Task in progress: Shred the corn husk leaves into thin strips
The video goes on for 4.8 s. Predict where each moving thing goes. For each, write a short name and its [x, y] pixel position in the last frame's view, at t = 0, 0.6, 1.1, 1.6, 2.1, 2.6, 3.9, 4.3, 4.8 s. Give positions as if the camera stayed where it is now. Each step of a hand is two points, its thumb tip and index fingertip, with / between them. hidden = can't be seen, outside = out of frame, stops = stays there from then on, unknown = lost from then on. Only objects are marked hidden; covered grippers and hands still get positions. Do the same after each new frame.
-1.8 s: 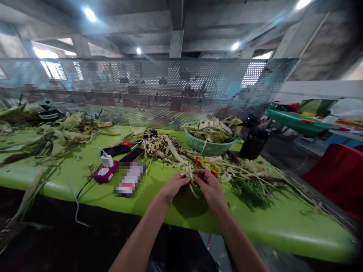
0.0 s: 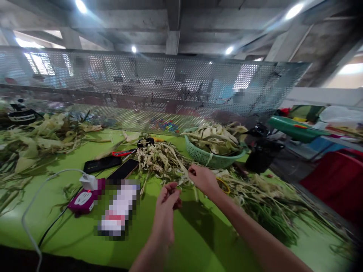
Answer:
pale corn husk leaf: [183, 168] [193, 160] [193, 162] [195, 161] [190, 160] [189, 163] [200, 159] [184, 157] [175, 153]
left hand: [179, 190]/[177, 185] [195, 177]/[193, 178] [194, 179]/[193, 182] [194, 180]/[193, 182] [196, 177]/[195, 177] [183, 167]/[183, 169] [200, 178]/[200, 178] [184, 173]/[182, 176] [177, 168]/[176, 173]
right hand: [189, 172]/[189, 174] [198, 177]/[197, 177] [197, 180]/[197, 181] [198, 181]/[197, 182] [199, 178]/[199, 174] [205, 169]/[206, 171] [198, 177]/[197, 177] [213, 167]/[209, 166] [212, 183]/[209, 180]

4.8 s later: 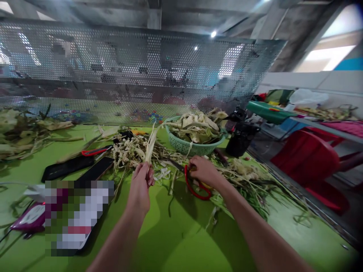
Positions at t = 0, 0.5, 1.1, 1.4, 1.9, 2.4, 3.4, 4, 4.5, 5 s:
pale corn husk leaf: [151, 145] [184, 159] [186, 213] stops
broad greenish corn husk leaf: hidden hidden [212, 121] [221, 96] [167, 148] [172, 157] [166, 162] [175, 161] [144, 154] [164, 156]
left hand: [151, 162]/[151, 168] [170, 169]/[170, 175] [176, 196]/[178, 193] [175, 188]/[178, 188] [169, 168]/[171, 168] [165, 171]/[164, 173] [162, 165]/[166, 164] [168, 169]/[173, 169] [147, 161]/[148, 160] [159, 168]/[161, 170]
right hand: [192, 172]/[190, 170] [206, 149]/[203, 147] [211, 116]/[211, 114] [215, 100]/[214, 105] [168, 159]/[165, 159] [173, 161]/[172, 159] [173, 163]/[175, 166] [171, 168]/[170, 163] [177, 160]/[178, 158] [170, 164]/[172, 167]

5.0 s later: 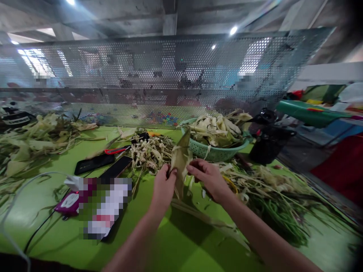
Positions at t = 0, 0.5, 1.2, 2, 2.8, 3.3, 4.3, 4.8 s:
broad greenish corn husk leaf: [181, 159] [181, 161] [181, 161] [181, 161] [200, 172] [179, 168] [181, 163] [182, 166]
left hand: [176, 170]/[178, 173] [182, 173]/[182, 171] [182, 175]/[184, 171] [183, 173]/[184, 171] [182, 180]/[184, 178] [175, 166]/[175, 166] [179, 172]/[179, 169] [181, 172]/[181, 170]
right hand: [188, 167]/[189, 170] [185, 172]/[187, 173] stops

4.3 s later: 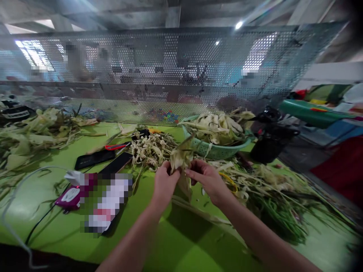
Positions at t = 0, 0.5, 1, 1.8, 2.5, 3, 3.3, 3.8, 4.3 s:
broad greenish corn husk leaf: [182, 160] [183, 163] [187, 163] [208, 159] [218, 151] [206, 158] [205, 164] [193, 171] [190, 190]
wide torn corn husk piece: hidden hidden hidden [139, 150] [167, 148] [174, 160] stops
left hand: [179, 170]/[180, 166] [182, 169]/[181, 167] [183, 170]/[183, 170] [134, 150]/[133, 153] [180, 148]/[171, 138] [197, 171]/[198, 178] unknown
right hand: [184, 170]/[188, 171] [186, 173]/[187, 174] [187, 174]/[187, 175] [211, 155]/[213, 158] [211, 156]/[212, 158] [204, 156]/[199, 158] [213, 150]/[206, 156] [191, 187]/[197, 189] [189, 200]/[192, 202]

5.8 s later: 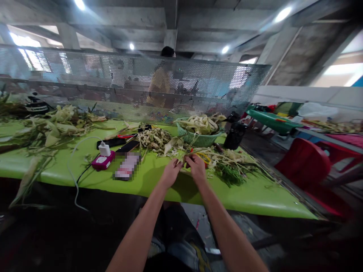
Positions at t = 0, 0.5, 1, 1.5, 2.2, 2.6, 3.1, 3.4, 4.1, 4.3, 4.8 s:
pale corn husk leaf: [186, 172] [186, 172] [186, 172] [186, 172] [186, 172] [186, 172] [186, 172] [186, 172] [184, 169] [183, 156] [178, 157]
broad greenish corn husk leaf: [185, 158] [187, 160] [179, 170] [183, 174] [184, 169] [185, 167] [185, 164] [186, 154] [161, 150] [165, 150] [175, 155]
left hand: [184, 163]/[183, 166] [182, 161]/[179, 165] [178, 160]/[177, 162] [181, 164]/[178, 165] [186, 171]/[182, 168] [185, 171]/[184, 170] [186, 164]/[186, 168] [183, 161]/[180, 166] [163, 152]/[165, 157] [168, 154]/[169, 158] [179, 156]/[177, 161]
right hand: [184, 156]/[186, 160] [195, 152]/[194, 155] [183, 160]/[182, 157] [182, 160]/[181, 158] [188, 156]/[190, 155] [192, 154]/[193, 154] [191, 154]/[193, 154] [193, 153]/[191, 152] [191, 170]/[190, 170] [193, 166]/[191, 166] [182, 152]/[181, 155]

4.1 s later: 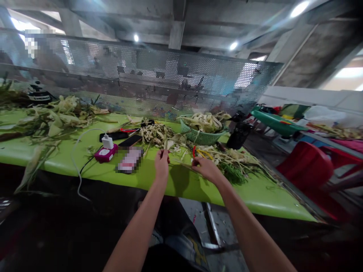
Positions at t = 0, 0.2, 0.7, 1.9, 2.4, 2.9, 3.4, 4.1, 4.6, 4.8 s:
pale corn husk leaf: [186, 165] [186, 153] [182, 153] [195, 146] [192, 156] [200, 145] [204, 148] [193, 164] [183, 154] [182, 151]
broad greenish corn husk leaf: [165, 145] [169, 146] [179, 151] [191, 150] [191, 156] [199, 147] [202, 150] [190, 165] [182, 155] [180, 152]
left hand: [167, 148]/[168, 153] [172, 150]/[172, 154] [182, 153]/[180, 157] [182, 152]/[185, 153] [187, 162]/[188, 169] [196, 155]/[200, 149] [198, 155]/[196, 159] [187, 166]/[185, 171] [177, 158]/[175, 164] [175, 156]/[174, 162]
right hand: [194, 167]/[193, 167] [196, 163]/[193, 163] [186, 149]/[184, 151] [185, 154]/[184, 155] [195, 147]/[194, 153] [196, 147]/[194, 148] [209, 143]/[208, 147] [194, 161]/[196, 169] [227, 170]/[225, 169] [225, 154]/[226, 153]

